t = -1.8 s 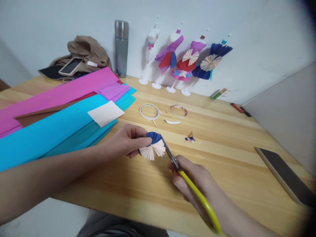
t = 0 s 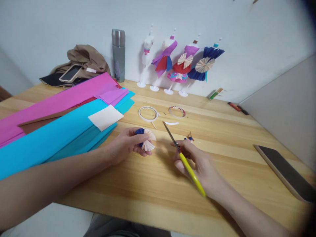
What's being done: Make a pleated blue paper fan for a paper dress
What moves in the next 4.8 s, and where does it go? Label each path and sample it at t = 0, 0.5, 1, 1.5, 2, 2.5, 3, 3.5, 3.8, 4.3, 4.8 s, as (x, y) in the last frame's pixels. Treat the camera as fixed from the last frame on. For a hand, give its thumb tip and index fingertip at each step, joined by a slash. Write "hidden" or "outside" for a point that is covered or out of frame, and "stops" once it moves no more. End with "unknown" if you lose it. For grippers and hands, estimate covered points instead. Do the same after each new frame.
blue and cream pleated paper bow: (145, 139) (152, 142) (152, 147) (153, 146) (151, 143) stops
scissors with yellow and red handles: (181, 154) (180, 163) (177, 166) (176, 167) (177, 164) (176, 165) stops
left hand: (154, 136)/(152, 141) (156, 146)/(156, 144) (160, 152)/(156, 151) (159, 155)/(156, 155) (161, 149)/(154, 153) (162, 152)/(155, 155) (160, 154)/(156, 153) (160, 152)/(155, 152) (159, 151)/(156, 150) stops
right hand: (171, 160)/(171, 153) (170, 170)/(167, 151) (168, 173)/(166, 155) (166, 174)/(165, 154) (166, 171)/(165, 150) (165, 174)/(164, 152) (164, 173)/(163, 153) (164, 173)/(164, 155) (164, 172)/(166, 158) (166, 172)/(166, 158) (164, 173)/(167, 161)

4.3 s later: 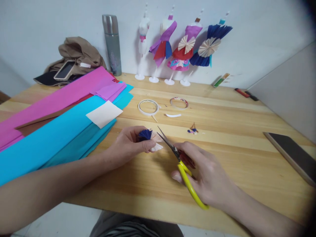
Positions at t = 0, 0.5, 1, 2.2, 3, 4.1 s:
blue and cream pleated paper bow: (151, 138) (151, 138) (152, 139) (150, 138) (150, 138) (154, 146)
scissors with yellow and red handles: (181, 161) (179, 161) (179, 162) (180, 162) (183, 155) (181, 159)
left hand: (161, 146)/(155, 145) (160, 144)/(157, 144) (160, 145)/(157, 143) (160, 143)/(150, 144) (159, 143)/(155, 141) (161, 155)/(158, 151)
right hand: (169, 167)/(169, 152) (167, 168)/(170, 156) (167, 168)/(171, 157) (171, 162)/(170, 154) (173, 157)/(175, 153) (170, 159)/(170, 152)

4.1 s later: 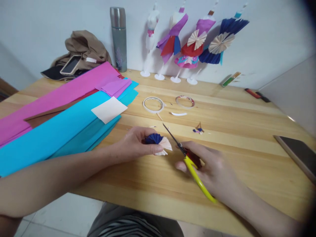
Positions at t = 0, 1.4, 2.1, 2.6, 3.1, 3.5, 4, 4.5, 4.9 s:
blue and cream pleated paper bow: (159, 143) (150, 128) (146, 124) stops
scissors with yellow and red handles: (187, 157) (177, 136) (171, 143) stops
left hand: (166, 152)/(163, 148) (158, 126)/(159, 129) (154, 120)/(154, 125) (153, 120)/(153, 125) (154, 121)/(153, 126) (156, 122)/(154, 127) stops
right hand: (175, 157)/(175, 150) (162, 139)/(168, 134) (157, 145)/(160, 135) (159, 145)/(161, 135) (158, 146)/(160, 134) (157, 145)/(159, 133) (157, 145)/(160, 134) (158, 144)/(161, 136) (159, 144)/(161, 136)

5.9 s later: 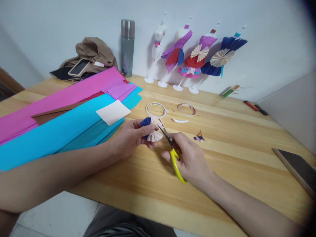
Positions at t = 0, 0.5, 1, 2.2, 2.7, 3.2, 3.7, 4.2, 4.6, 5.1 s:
blue and cream pleated paper bow: (152, 128) (152, 129) (152, 128) (152, 130) (152, 129) (152, 129) (157, 142) (158, 152) (163, 145) (163, 143)
scissors with yellow and red handles: (173, 149) (173, 148) (177, 146) (174, 150) (174, 149) (175, 143) (186, 138) (180, 149) (189, 141) (187, 143)
left hand: (159, 125)/(157, 131) (160, 126)/(158, 132) (161, 127)/(158, 130) (162, 132)/(157, 134) (161, 133)/(157, 133) (160, 131)/(157, 133) (166, 149)/(161, 149) (169, 154)/(155, 162) (164, 127)/(162, 148) (164, 144)/(160, 151)
right hand: (161, 151)/(165, 141) (160, 151)/(165, 142) (164, 147)/(169, 145) (161, 151)/(167, 147) (163, 148)/(168, 147) (163, 144)/(170, 146) (169, 141)/(173, 136) (162, 151)/(167, 145) (169, 142)/(175, 136) (168, 144)/(173, 137)

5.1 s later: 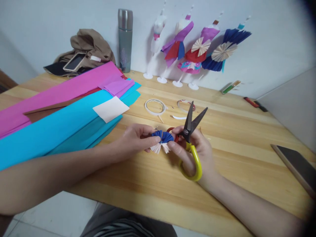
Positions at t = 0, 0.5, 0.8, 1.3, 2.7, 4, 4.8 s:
blue and cream pleated paper bow: (162, 140) (163, 139) (163, 139) (162, 144) (161, 145) (153, 131) (153, 132)
scissors with yellow and red handles: (188, 140) (190, 138) (189, 138) (185, 143) (184, 140) (179, 145) (178, 146)
left hand: (164, 141)/(160, 149) (166, 146)/(165, 147) (165, 144)/(163, 146) (165, 145)/(158, 150) (165, 156)/(158, 151) (158, 129)/(155, 134) (158, 131)/(154, 135)
right hand: (168, 141)/(173, 134) (171, 139)/(175, 132) (169, 140)/(174, 132) (165, 144)/(171, 136) (163, 142)/(170, 133) (164, 149)/(165, 138) (162, 149)/(168, 143)

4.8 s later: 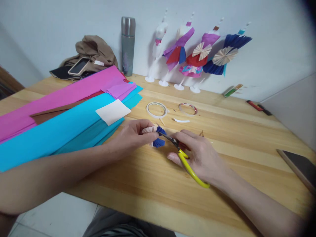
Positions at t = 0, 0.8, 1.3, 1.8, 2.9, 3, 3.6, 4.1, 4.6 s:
left hand: (160, 135)/(155, 138) (161, 136)/(154, 138) (161, 137)/(154, 138) (161, 137)/(153, 139) (162, 142)/(159, 142) stops
right hand: (164, 152)/(169, 147) (164, 151)/(168, 145) (166, 151)/(175, 151) (167, 151)/(175, 151) (163, 155)/(168, 145) (163, 156)/(167, 145) (163, 155)/(167, 144) (164, 154)/(165, 141) (165, 152)/(169, 144)

